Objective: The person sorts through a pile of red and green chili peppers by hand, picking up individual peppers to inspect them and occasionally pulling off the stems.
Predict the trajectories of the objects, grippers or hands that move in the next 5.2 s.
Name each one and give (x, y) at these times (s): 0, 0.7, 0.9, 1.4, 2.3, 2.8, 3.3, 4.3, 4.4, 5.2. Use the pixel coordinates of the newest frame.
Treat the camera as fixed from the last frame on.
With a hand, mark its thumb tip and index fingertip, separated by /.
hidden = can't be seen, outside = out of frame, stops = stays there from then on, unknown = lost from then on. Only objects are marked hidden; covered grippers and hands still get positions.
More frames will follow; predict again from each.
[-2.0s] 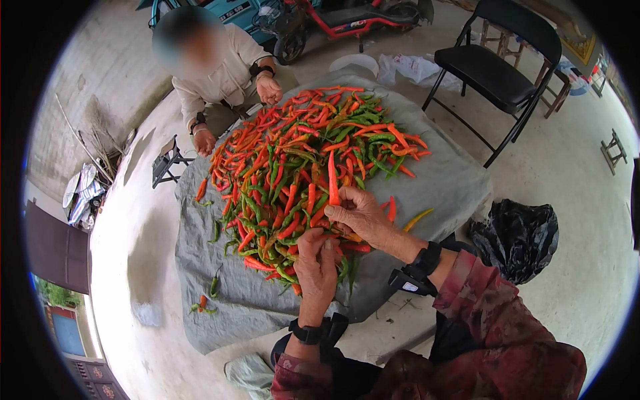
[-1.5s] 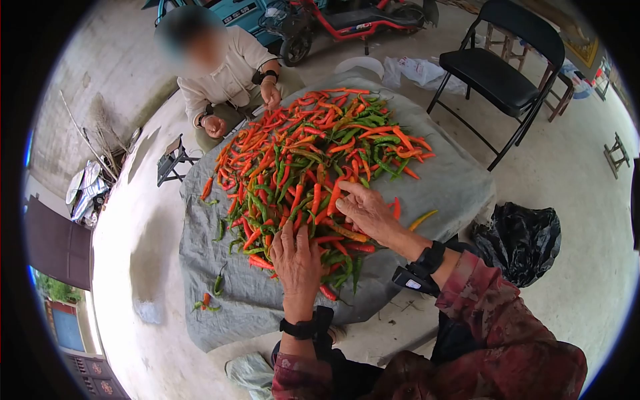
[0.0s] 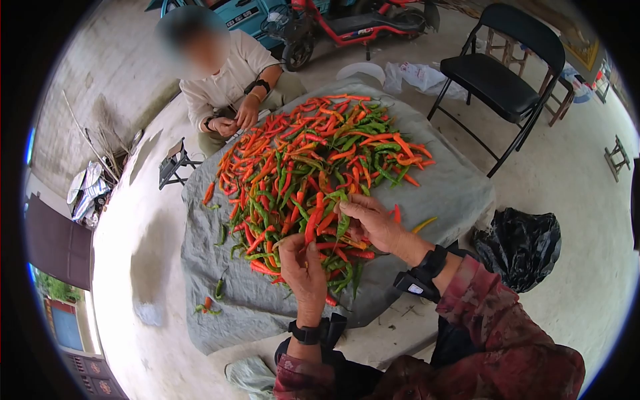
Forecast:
curved green chili pepper: (340, 203) (323, 210) (326, 202) (327, 204) (334, 210) (357, 187) (375, 176) (356, 189) (353, 200) hidden
small red chili pepper: hidden (330, 242) (330, 234) (337, 235) (329, 220) (351, 197) (367, 184) hidden hidden hidden
left hand: (310, 245)/(303, 235) (330, 255)/(324, 240) (327, 250)/(321, 240) (336, 250)/(330, 247) (342, 253)/(325, 237) (321, 234)/(318, 210) (283, 201)/(271, 188) (285, 236)/(283, 228) (295, 235)/(287, 227) (317, 250)/(314, 246)
right hand: (342, 203)/(337, 212) (324, 220)/(323, 228) (329, 213)/(329, 225) (331, 210)/(332, 227) (327, 233)/(328, 225) (346, 208)/(351, 206) (361, 198)/(364, 198) (354, 207)/(360, 195) (356, 210)/(359, 195) (343, 220)/(339, 211)

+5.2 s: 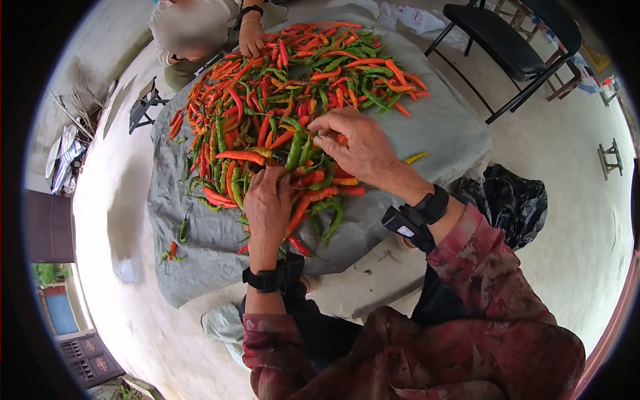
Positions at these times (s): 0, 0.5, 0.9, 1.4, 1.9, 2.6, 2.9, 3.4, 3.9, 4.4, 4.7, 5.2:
brownish orange chili pepper: hidden hidden (317, 93) (303, 138) (322, 97) hidden hidden hidden hidden hidden hidden hidden
left hand: (288, 178)/(285, 173) (295, 182)/(289, 168) (281, 174)/(279, 168) (313, 169)/(308, 175) (285, 161)/(287, 161) (384, 61)/(372, 48) (382, 57)/(357, 39) (372, 78)/(360, 55) (282, 120)/(287, 102) (332, 110)/(336, 90) (392, 120)/(374, 88) (311, 143)/(320, 120)
right hand: (320, 139)/(317, 128) (317, 172)/(317, 170) (328, 119)/(326, 126) (305, 156)/(309, 157) (333, 127)/(339, 119) (436, 80)/(425, 88) (443, 80)/(429, 90) (444, 83)/(432, 91) (448, 83)/(438, 92) (441, 81)/(432, 88) (441, 81)/(433, 88) (434, 84)/(427, 92)

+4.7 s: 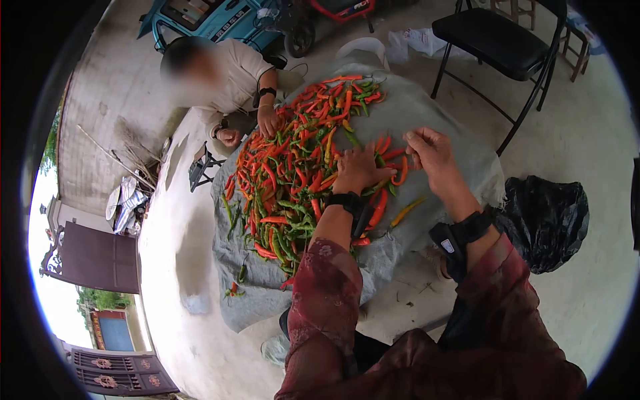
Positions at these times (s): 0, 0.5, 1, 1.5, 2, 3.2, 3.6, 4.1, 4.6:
red-orange chili pepper: hidden hidden (302, 230) (316, 230) (329, 206) (353, 149) (361, 149) stops
thick green chili pepper: hidden hidden hidden hidden hidden (334, 220) (334, 220) (322, 222) (310, 224)
left hand: (389, 173)/(371, 146) (316, 211)/(319, 193) (300, 228)/(294, 213) (304, 239)/(296, 218) (334, 249)/(320, 225) (271, 226)/(274, 226) (307, 232)/(295, 230) (319, 238)/(314, 226) (277, 221)/(279, 214)
right hand: (408, 134)/(405, 142) (401, 141)/(399, 149) (323, 197)/(327, 198) (300, 213)/(307, 218) (317, 180)/(317, 189) (351, 153)/(348, 155) (330, 177)/(327, 171) (340, 221)/(325, 215) (317, 236)/(319, 223)

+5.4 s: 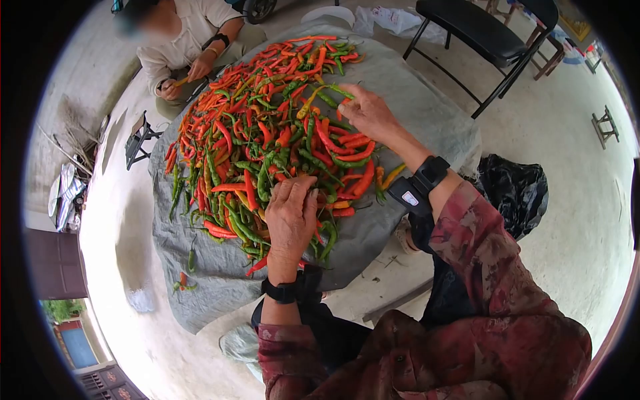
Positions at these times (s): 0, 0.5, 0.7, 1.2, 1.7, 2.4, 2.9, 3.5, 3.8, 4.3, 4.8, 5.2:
long thin red chili pepper: hidden (286, 168) (293, 170) (351, 164) (349, 137) hidden hidden hidden hidden hidden hidden hidden
yellow chili pepper: (308, 102) (308, 102) (308, 102) (308, 102) (308, 102) (308, 98) (272, 146) (277, 171) (271, 169) (211, 166) (280, 153) (335, 110)
wrinkled orange chili pepper: hidden hidden hidden hidden hidden hidden hidden hidden hidden (321, 103) (345, 96) (345, 96)
left hand: (312, 193)/(311, 179) (294, 190)/(295, 176) (275, 187)/(270, 171) (309, 175)/(303, 161) (298, 171)/(292, 157) (317, 189)/(316, 178) (260, 179)/(244, 170) (272, 188)/(268, 173) (267, 186)/(262, 169) (233, 185)/(228, 169) (272, 179)/(272, 169) (303, 183)/(301, 182)
right hand: (340, 99)/(347, 86) (297, 177)/(278, 159) (302, 179)/(292, 161) (323, 139)/(323, 156) (337, 130)/(343, 144) (310, 135)/(301, 120) (302, 189)/(280, 183) (287, 180)/(289, 168) (278, 195)/(282, 179) (311, 118)/(311, 115) (304, 147)/(292, 138) (306, 126)/(307, 139)

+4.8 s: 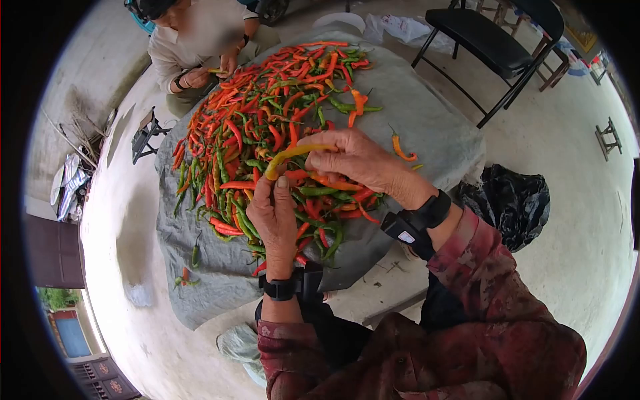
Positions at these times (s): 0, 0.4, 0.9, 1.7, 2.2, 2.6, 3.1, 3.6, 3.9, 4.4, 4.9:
yellow chili pepper: (293, 152) (348, 114) hidden hidden hidden hidden hidden hidden hidden hidden hidden
slim red chili pepper: hidden hidden hidden (326, 154) (344, 114) (370, 118) stops
long pointed red chili pepper: hidden hidden (325, 147) (325, 147) (325, 147) (325, 147) (290, 146) (303, 144) (306, 138) (357, 80) (357, 80)
left hand: (283, 177)/(283, 168) (313, 183)/(311, 182) (309, 187)/(308, 185) (298, 178)/(284, 162) (302, 178)/(294, 166) (303, 180)/(297, 168) (319, 185)/(307, 183) (312, 183)/(306, 189) (312, 179)/(309, 183) (317, 192)/(315, 194) (322, 197)/(319, 196)
right hand: (316, 148)/(304, 139) (319, 128)/(318, 140) (346, 135)/(351, 129) (346, 152)/(337, 147) (367, 111)/(356, 107) (338, 148)/(334, 132) (299, 163)/(289, 137) (299, 169)/(301, 168) (301, 158)/(301, 161) (324, 120)/(328, 119) (319, 147)/(322, 132)

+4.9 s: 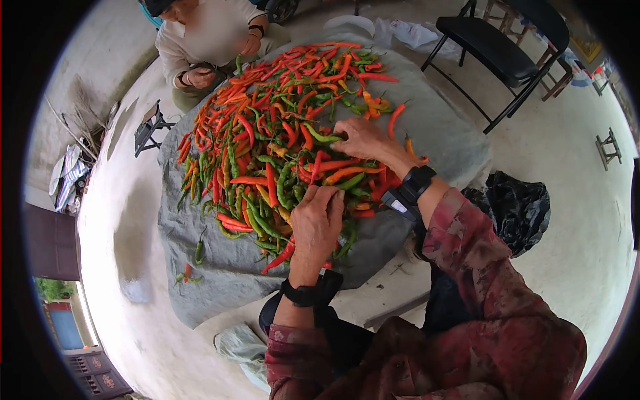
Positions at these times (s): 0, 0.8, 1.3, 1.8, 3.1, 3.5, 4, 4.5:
light green chili pepper: (322, 135) (419, 85) (361, 144) (354, 153) (400, 116) stops
bent green chili pepper: hidden (378, 67) (314, 147) (288, 182) (288, 170) (293, 167) (353, 94) hidden
left hand: (339, 194)/(336, 194) (318, 176)/(312, 169) (306, 167)/(325, 153) (299, 173)/(307, 172) (282, 184)/(281, 162) (271, 176)/(276, 155) (304, 177)/(311, 178) (310, 178)/(313, 177)
right hand: (333, 146)/(337, 131) (376, 91)/(380, 85) (325, 164)/(320, 149) (323, 171)/(326, 159) (339, 115)/(337, 122) (304, 190)/(309, 174) (361, 100)/(356, 107) (352, 170)/(341, 157)

